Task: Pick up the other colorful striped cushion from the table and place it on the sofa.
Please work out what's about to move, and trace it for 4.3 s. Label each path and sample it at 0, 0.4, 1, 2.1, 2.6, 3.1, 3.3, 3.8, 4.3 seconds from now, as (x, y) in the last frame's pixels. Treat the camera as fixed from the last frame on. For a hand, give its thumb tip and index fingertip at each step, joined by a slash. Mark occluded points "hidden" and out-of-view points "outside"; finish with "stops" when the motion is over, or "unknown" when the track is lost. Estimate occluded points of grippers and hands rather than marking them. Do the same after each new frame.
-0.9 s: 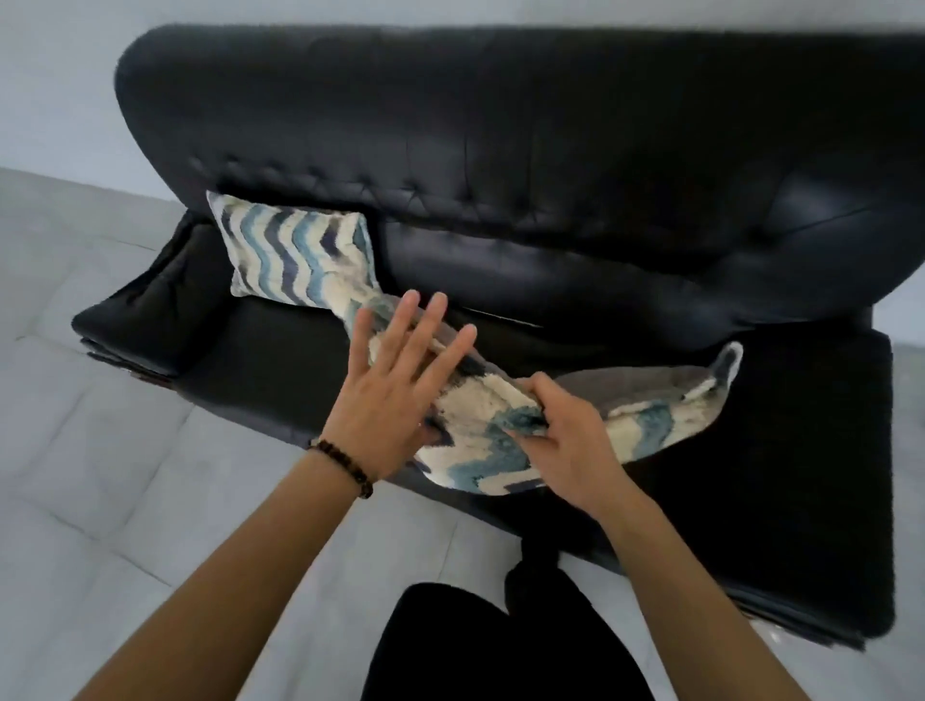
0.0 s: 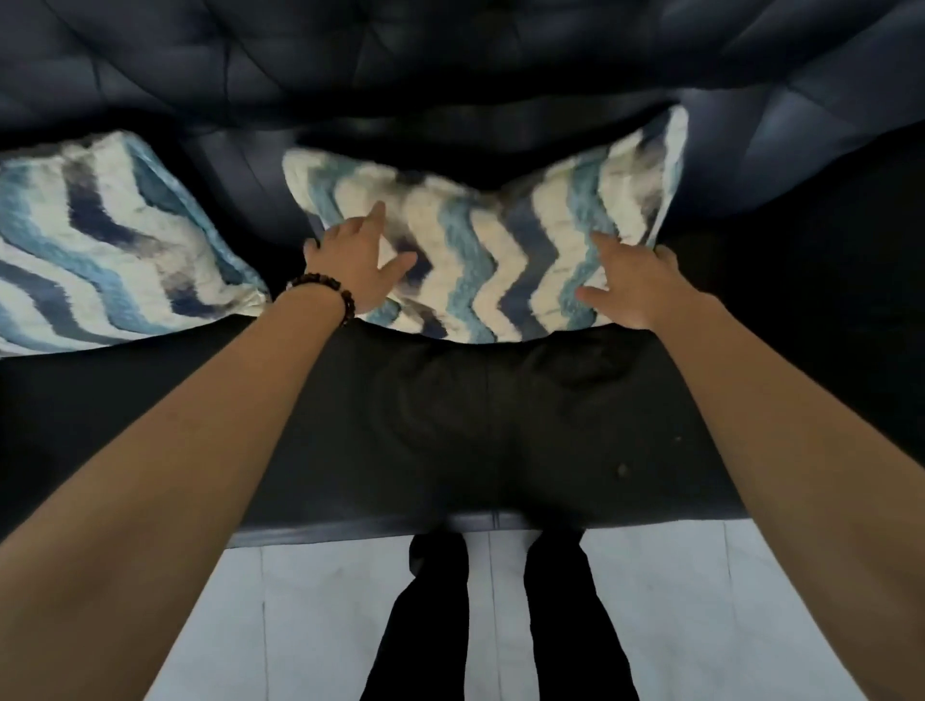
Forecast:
blue and cream wavy-striped cushion: (488, 257) (491, 246) (486, 227) (485, 222) (479, 209) (480, 216) (478, 210) (471, 218) (477, 221)
left hand: (410, 254)/(377, 200) (405, 205)/(379, 161) (383, 177)/(363, 135) (327, 243)/(313, 247) (437, 192)/(401, 136) (430, 325)/(428, 256) (428, 309)/(428, 236) (427, 296)/(346, 259) (413, 265)/(363, 241)
right hand: (578, 288)/(596, 234) (586, 188)/(593, 140) (588, 164)/(625, 122) (580, 250)/(648, 239) (523, 194)/(559, 131) (528, 320)/(518, 257) (561, 290)/(530, 235) (572, 267)/(628, 227) (541, 264)/(604, 228)

